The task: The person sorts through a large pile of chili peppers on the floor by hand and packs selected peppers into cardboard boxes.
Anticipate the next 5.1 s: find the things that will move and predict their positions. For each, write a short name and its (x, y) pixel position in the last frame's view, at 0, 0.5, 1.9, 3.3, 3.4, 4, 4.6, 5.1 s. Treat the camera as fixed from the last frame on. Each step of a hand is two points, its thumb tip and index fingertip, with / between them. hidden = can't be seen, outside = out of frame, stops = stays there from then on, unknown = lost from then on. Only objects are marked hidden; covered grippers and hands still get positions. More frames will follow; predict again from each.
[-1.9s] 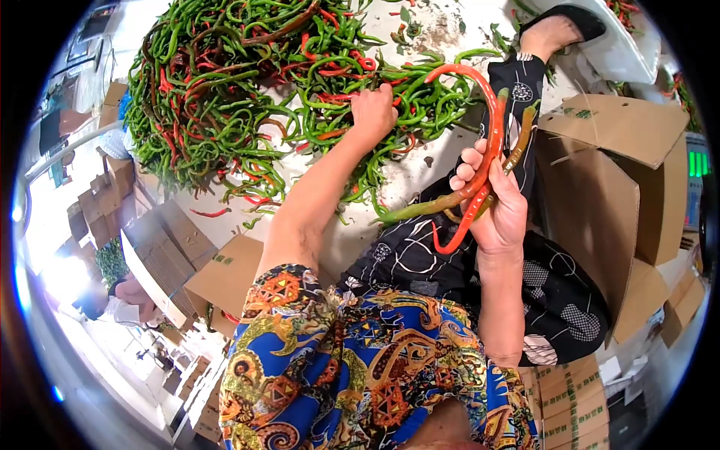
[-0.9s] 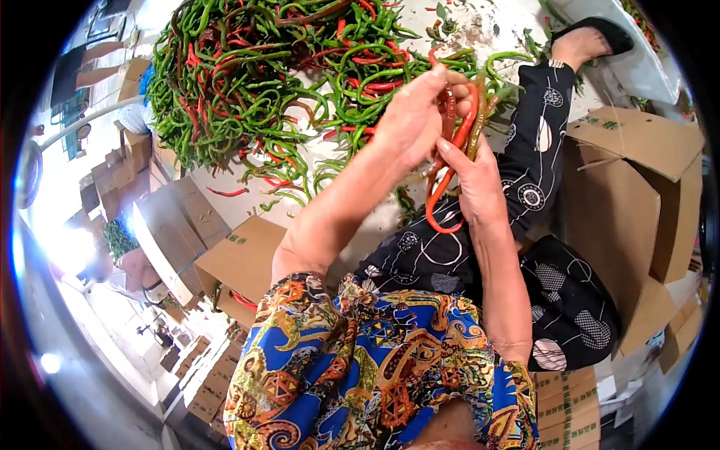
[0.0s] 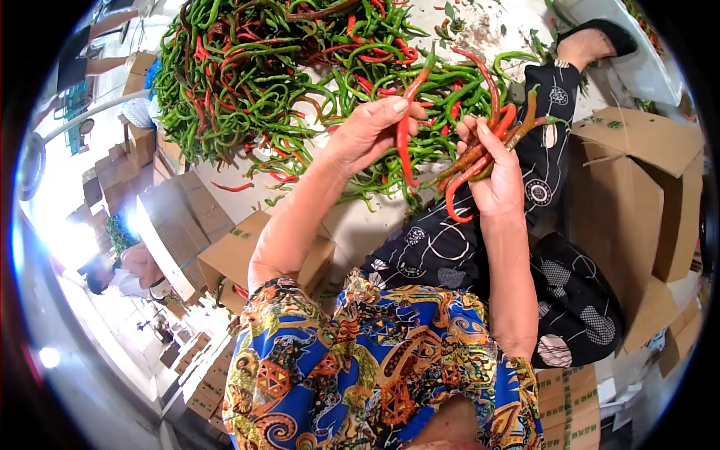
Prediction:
bunch of red and brownish chili peppers: (484, 155) (476, 154) (465, 147) (444, 132) (443, 115) (482, 189) (392, 112) (368, 159)
long red chili pepper with green stem: (404, 124) (467, 147) (456, 136) hidden hidden hidden hidden hidden
left hand: (405, 102)/(420, 112) (391, 118)/(389, 111) (378, 150)/(369, 143) (439, 112)/(413, 79) (457, 147)/(434, 93) (459, 142)/(458, 150) (426, 118)/(431, 91) (366, 146)/(389, 99)
right hand: (483, 127)/(481, 120) (471, 137)/(470, 122) (455, 133)/(456, 125) (415, 129)/(420, 112) (412, 125)/(430, 105) (459, 211)/(459, 161) (418, 190)/(424, 138) (508, 199)/(501, 176)

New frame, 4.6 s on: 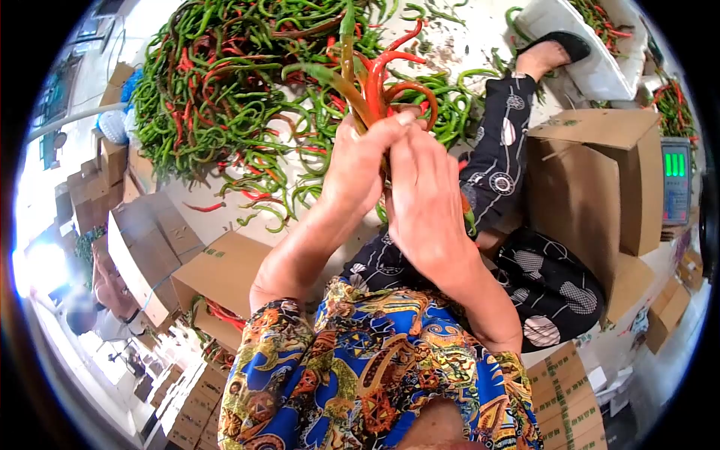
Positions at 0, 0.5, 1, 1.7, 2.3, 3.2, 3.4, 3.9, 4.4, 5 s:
bunch of red and brownish chili peppers: (375, 112) (349, 158) (367, 178) (386, 179) (396, 174) (383, 152) (369, 160) (382, 186) (365, 186) (176, 327)
left hand: (404, 116)/(407, 96) (350, 145)/(368, 106) (373, 175)/(400, 134) (387, 148)/(414, 139) (399, 145)/(412, 145) (374, 133)/(403, 107) (358, 137)/(388, 97) (377, 169)/(399, 122) (371, 184)/(397, 139) (159, 312)/(163, 304)
right hand: (398, 181)/(403, 132) (477, 185)/(469, 168) (444, 152)/(441, 127) (466, 124)/(460, 107) (430, 154)/(434, 132) (595, 110)/(563, 100) (469, 193)/(420, 198) (446, 226)/(424, 204) (406, 238)/(394, 213) (400, 212)/(388, 198)

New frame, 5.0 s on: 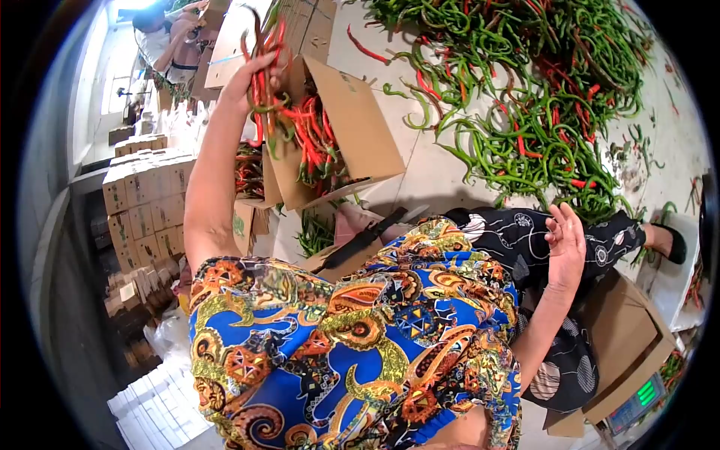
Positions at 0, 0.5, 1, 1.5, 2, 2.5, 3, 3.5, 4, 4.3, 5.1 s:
thick red chili pepper: (582, 183) (582, 183) (589, 182) (610, 196) (613, 224) hidden hidden hidden hidden hidden hidden
left hand: (270, 55)/(280, 54) (365, 83)/(353, 78) (577, 186)/(580, 177) (592, 212)/(589, 207) (584, 216)/(592, 211) (664, 182)/(659, 175) (595, 167)/(597, 159) (613, 147)/(614, 130) (584, 169)/(583, 164) (599, 174)/(602, 171) (643, 158)/(641, 149)
right hand: (571, 220)/(564, 205) (594, 243)/(589, 230) (620, 253)/(618, 240) (617, 221)/(607, 212) (624, 230)/(619, 214) (627, 233)/(619, 216) (623, 225)/(615, 210) (626, 224)/(615, 208) (623, 225)/(614, 210) (624, 224)/(614, 209) (618, 227)/(612, 212)

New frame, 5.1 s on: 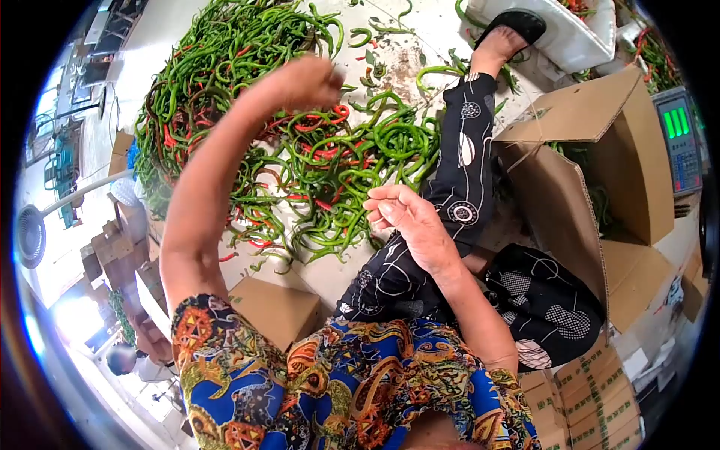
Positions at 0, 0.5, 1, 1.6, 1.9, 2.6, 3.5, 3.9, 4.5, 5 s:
pale green chili pepper: hidden hidden (359, 112) (345, 125) hidden hidden hidden hidden hidden hidden
long green-brown chili pepper: hidden hidden hidden hidden hidden hidden (412, 198) (415, 206) (431, 212) (424, 209)
left hand: (337, 95)/(330, 90) (377, 105)/(368, 103) (355, 128)/(351, 128) (353, 123)/(344, 129) (381, 61)/(385, 62) (401, 160)/(399, 155) (336, 204)/(339, 196) (345, 217)/(345, 210) (363, 191)/(362, 189) (377, 177)/(375, 174)
right hand: (386, 204)/(373, 196) (383, 205)/(369, 196) (381, 204)/(367, 197) (369, 237)/(358, 228) (369, 241)/(358, 231) (365, 232)/(356, 222) (404, 194)/(395, 185) (391, 208)/(393, 197) (422, 199)/(418, 191) (413, 201)/(408, 194)

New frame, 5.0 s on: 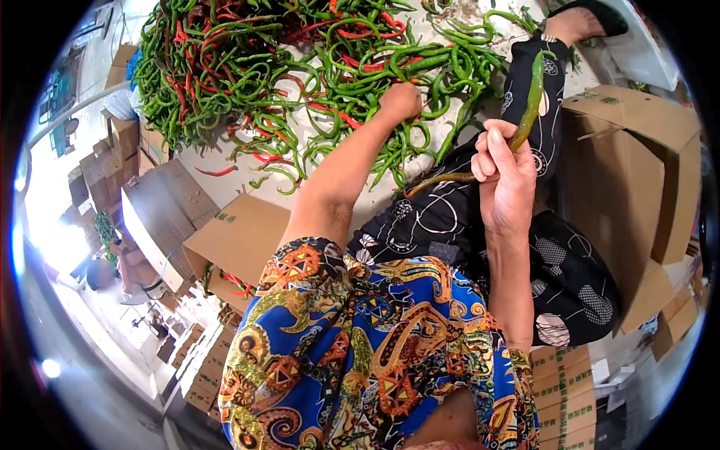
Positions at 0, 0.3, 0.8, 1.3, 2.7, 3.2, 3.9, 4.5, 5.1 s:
long green-brown chili pepper: (509, 146) (515, 152) (509, 173) (517, 180) (468, 156) (473, 154) (480, 151) stops
stemless red chili pepper: (340, 115) (340, 115) (340, 115) (340, 115) (363, 143) outside hidden hidden hidden
left hand: (417, 105)/(416, 102) (420, 113)/(420, 109) (379, 58)/(381, 58) outside (365, 166)/(376, 154) outside/(485, 3) (389, 147)/(393, 136) (425, 100)/(412, 90) (406, 84)/(400, 88)
right hand: (499, 133)/(493, 125) (503, 140)/(497, 130) (509, 151)/(502, 143) (518, 169)/(507, 158) (467, 140)/(454, 133) (485, 133)/(460, 129) (484, 140)/(465, 124) (480, 137)/(461, 119) (480, 133)/(462, 120)

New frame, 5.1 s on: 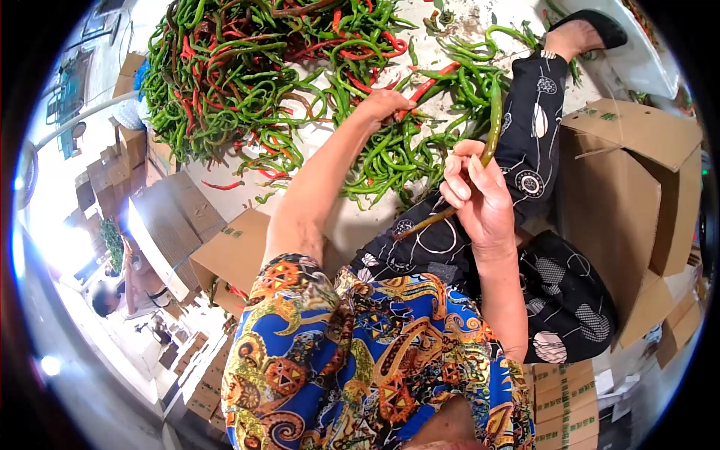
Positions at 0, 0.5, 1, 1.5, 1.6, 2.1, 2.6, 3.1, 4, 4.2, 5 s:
long green-brown chili pepper: (477, 174) (472, 182) (475, 173) (442, 163) (444, 181) (458, 173) (443, 178) (450, 182) (443, 174) stops
straight red chili pepper: (423, 89) (378, 79) hidden hidden hidden hidden hidden hidden hidden hidden hidden
curved bright red chili pepper: (366, 88) (372, 90) (376, 92) (390, 110) (438, 141) (457, 144) (439, 156) (445, 163) (438, 158) (439, 160) (436, 167)
orange-red chili pepper: hidden (401, 111) (401, 111) (395, 117) (394, 118) (389, 123) (421, 135) (445, 131) (435, 132) (433, 133) (430, 139)
brownish-orange chili pepper: hidden hidden hidden hidden hidden hidden hidden hidden (326, 156) (336, 160) (342, 156)
left hand: (410, 105)/(404, 109) (398, 113)/(394, 108) (369, 92)/(370, 86) (403, 126)/(402, 124) (412, 111)/(419, 113) (383, 128)/(381, 120) (404, 126)/(429, 131) (355, 133)/(350, 138) (311, 150)/(313, 148) (322, 156)/(330, 149) (339, 158)/(336, 159)
right hand: (479, 161)/(462, 148) (475, 160)/(460, 147) (475, 160)/(459, 149) (422, 158)/(415, 132) (426, 153)/(421, 137) (448, 140)/(444, 131) (419, 149)/(421, 136) (453, 132)/(441, 128) (437, 127)/(428, 123) (437, 129)/(428, 124) (429, 135)/(424, 129)

